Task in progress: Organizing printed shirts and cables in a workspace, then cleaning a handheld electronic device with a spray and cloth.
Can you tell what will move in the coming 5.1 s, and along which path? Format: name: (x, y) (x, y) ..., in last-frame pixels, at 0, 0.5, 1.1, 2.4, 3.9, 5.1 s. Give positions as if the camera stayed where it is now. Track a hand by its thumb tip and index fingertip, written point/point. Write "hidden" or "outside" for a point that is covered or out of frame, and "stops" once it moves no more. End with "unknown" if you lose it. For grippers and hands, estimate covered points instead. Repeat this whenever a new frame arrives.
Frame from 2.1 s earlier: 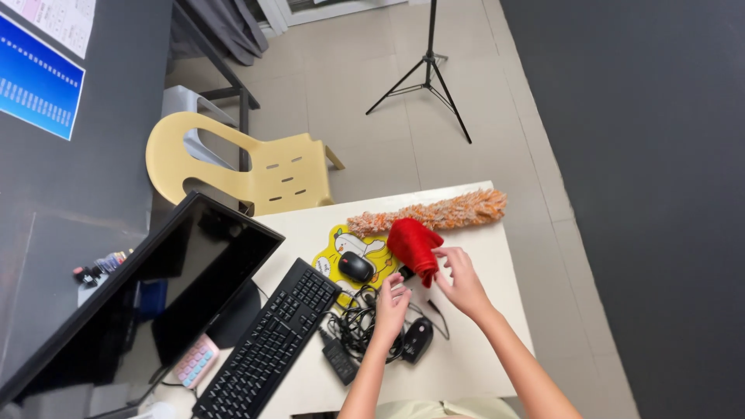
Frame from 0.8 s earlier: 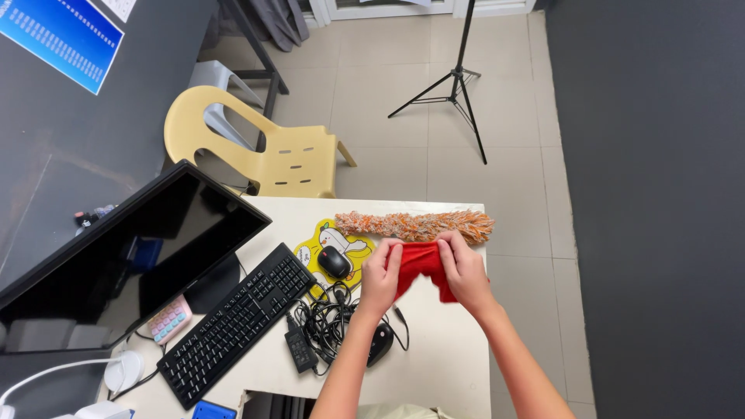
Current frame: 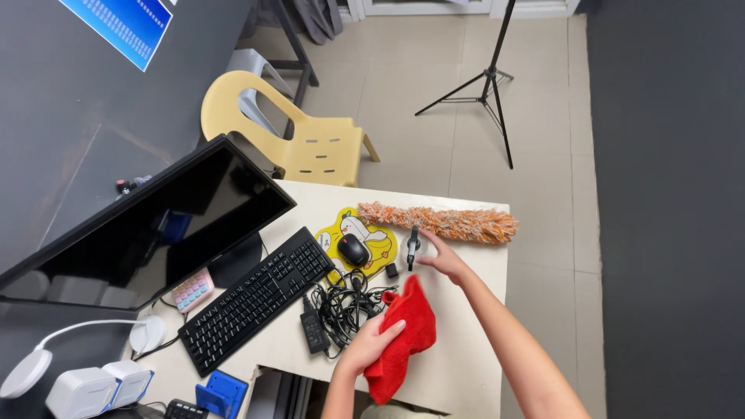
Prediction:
red cloth: (403, 335) (394, 340) (421, 352) (434, 374) (551, 354) (521, 336)
clear spray bottle with black nozzle: (414, 249) (438, 278) (454, 355) (472, 390) outside outside
left hand: (402, 324)/(406, 316) (389, 317)/(395, 306) (428, 351)/(433, 332) (454, 387)/(445, 351) (531, 324)/(533, 330) (537, 296)/(539, 299)
right hand: (417, 260)/(421, 229) (431, 273)/(443, 266) (442, 366)/(466, 343) (455, 391)/(479, 367) outside outside/(566, 414)

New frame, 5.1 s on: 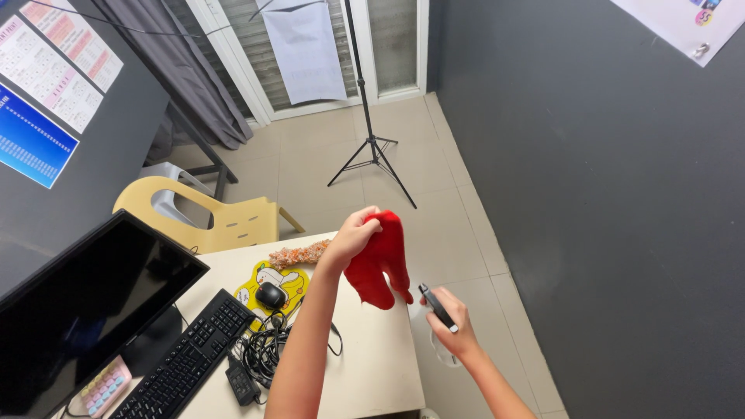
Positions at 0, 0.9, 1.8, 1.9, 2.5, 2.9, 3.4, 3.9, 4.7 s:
red cloth: (380, 258) (379, 254) (319, 224) (317, 222) (321, 187) (352, 205) (370, 304) (383, 350) (362, 344)
clear spray bottle with black nozzle: (441, 325) (437, 329) (350, 277) (347, 276) (345, 282) stops
black patterned wired mouse: (308, 346) (308, 346) (308, 346) (308, 346) (308, 346) (308, 346) (319, 348) (329, 349) (334, 350)
left hand: (379, 226)/(380, 227) (365, 229)/(361, 229) (307, 211)/(305, 214) (305, 210)/(304, 212) (317, 179)/(309, 185) (341, 174)/(328, 178) (317, 277)/(322, 274) (338, 360)/(331, 350) (331, 352)/(325, 342)
right hand: (434, 313)/(427, 305) (430, 321)/(423, 313) (351, 293)/(357, 270) (347, 293)/(355, 266) (369, 269)/(372, 243) (373, 203)/(370, 182) (393, 285)/(376, 276) (392, 345)/(382, 337) (359, 360)/(362, 339)

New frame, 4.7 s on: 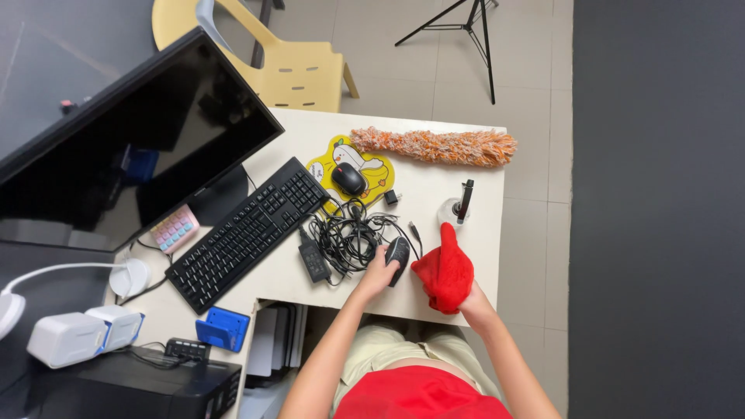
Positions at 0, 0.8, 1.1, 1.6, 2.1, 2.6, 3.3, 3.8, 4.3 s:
red cloth: (446, 274) (425, 254) (413, 252) (411, 235) (418, 255) (428, 252) (423, 259) (416, 271) (448, 226)
black patterned wired mouse: (397, 258) (414, 250) (409, 271) (413, 253) (417, 232) (417, 251) (415, 258) (417, 226) (407, 242)
left hand: (397, 262)/(389, 248) (406, 237)/(412, 214) (407, 236)/(423, 219) (389, 214)/(418, 203) (415, 234)/(419, 211) (413, 241)/(426, 220) (416, 235)/(418, 215) (393, 206)/(394, 183) (391, 209)/(423, 197)
right hand: (442, 290)/(443, 266) (437, 222)/(430, 206) (427, 235)/(421, 216) (412, 249)/(399, 226) (441, 209)/(427, 201) (448, 201)/(433, 194) (422, 223)/(415, 213) (443, 224)/(431, 196) (426, 219)/(442, 180)

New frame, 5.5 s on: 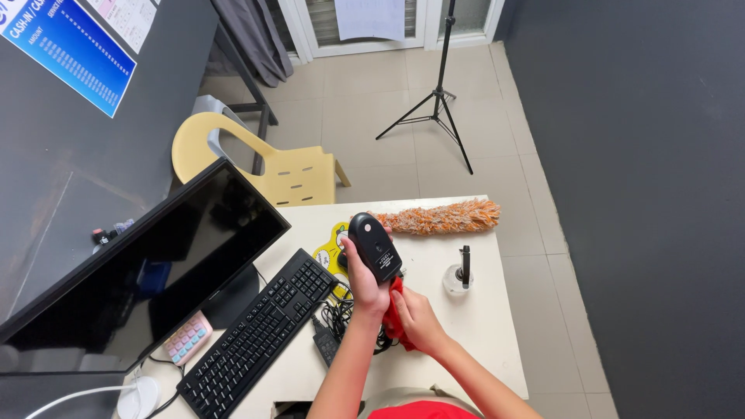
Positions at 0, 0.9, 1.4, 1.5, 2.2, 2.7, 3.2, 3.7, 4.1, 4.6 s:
red cloth: (397, 314) (449, 326) (432, 324) (434, 323) (469, 323) (489, 342) (504, 338) (513, 342) stops
black patterned wired mouse: (374, 247) (427, 308) (481, 358) (480, 353) (460, 354) (447, 355) (454, 350) (495, 365) (486, 355) (497, 358)
left hand: (340, 239)/(370, 219) (434, 327)/(434, 294) (477, 389)/(500, 363) (491, 390)/(499, 340) (470, 348)/(452, 329) (451, 347)/(435, 330) (464, 343)/(442, 325) (498, 361)/(490, 338) (479, 345)/(475, 327) (493, 346)/(489, 328)
right hand: (394, 292)/(389, 303) (474, 302)/(455, 294) (467, 312)/(454, 310) (468, 313)/(459, 309) (474, 320)/(464, 311) (506, 355)/(490, 337) (519, 327)/(490, 314) (509, 320)/(499, 302) (533, 363)/(528, 341) (533, 335)/(534, 334)

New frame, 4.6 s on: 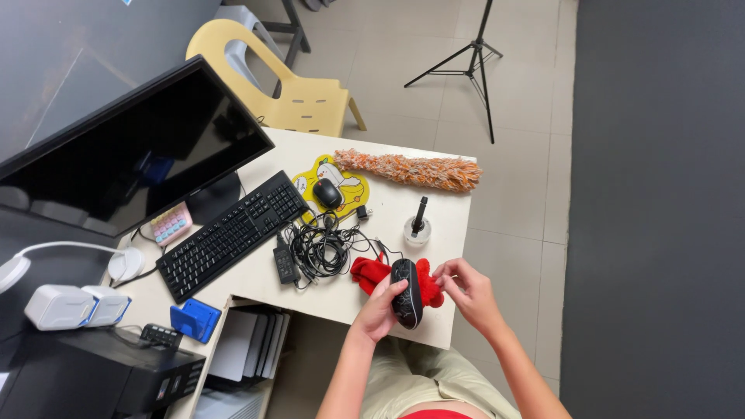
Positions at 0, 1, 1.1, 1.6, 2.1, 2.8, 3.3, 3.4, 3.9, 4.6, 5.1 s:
red cloth: (419, 282) (423, 300) (421, 301) (412, 292) (409, 276) (405, 270) (402, 272) (401, 275) (409, 270) (407, 274) (402, 277)
black patterned wired mouse: (406, 293) (402, 308) (396, 307) (403, 310) (402, 318) (393, 316) (380, 328) (385, 331) (387, 348) (380, 339) (395, 329)
left hand: (403, 281)/(411, 269) (409, 305)/(415, 285) (404, 307)/(409, 285) (415, 324)/(397, 294) (411, 336)/(397, 302) (400, 334)/(393, 305) (380, 290)/(391, 289) (392, 292)/(391, 285) (402, 313)/(400, 325) (372, 301)/(374, 315) (400, 291)/(397, 281)
right hand: (442, 280)/(443, 279) (445, 298)/(432, 299) (436, 304)/(428, 306) (421, 290)/(403, 287) (419, 259)/(413, 257) (418, 254)/(411, 248) (411, 265)/(403, 259) (408, 276)/(398, 269) (424, 250)/(416, 247) (421, 261)/(410, 256) (407, 275)/(400, 269)

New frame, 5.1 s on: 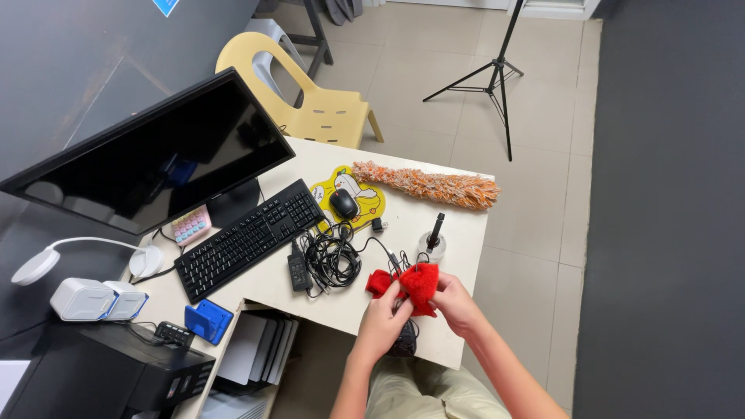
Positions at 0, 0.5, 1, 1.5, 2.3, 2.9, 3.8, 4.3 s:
red cloth: (413, 286) (421, 285) (416, 284) (421, 280) (420, 277) (420, 277) (424, 279) (428, 274)
left hand: (411, 300)/(409, 290) (414, 307)/(410, 310) (413, 303)/(411, 302) (400, 291)/(396, 302) (416, 297)/(409, 301) (424, 310)/(416, 316) (413, 288)/(401, 284) (412, 300)/(413, 287)
right hand: (419, 285)/(412, 279) (433, 275)/(427, 269) (424, 283)/(415, 275) (431, 271)/(422, 264) (433, 269)/(421, 264) (436, 264)/(423, 260) (432, 275)/(425, 265) (444, 261)/(437, 255)

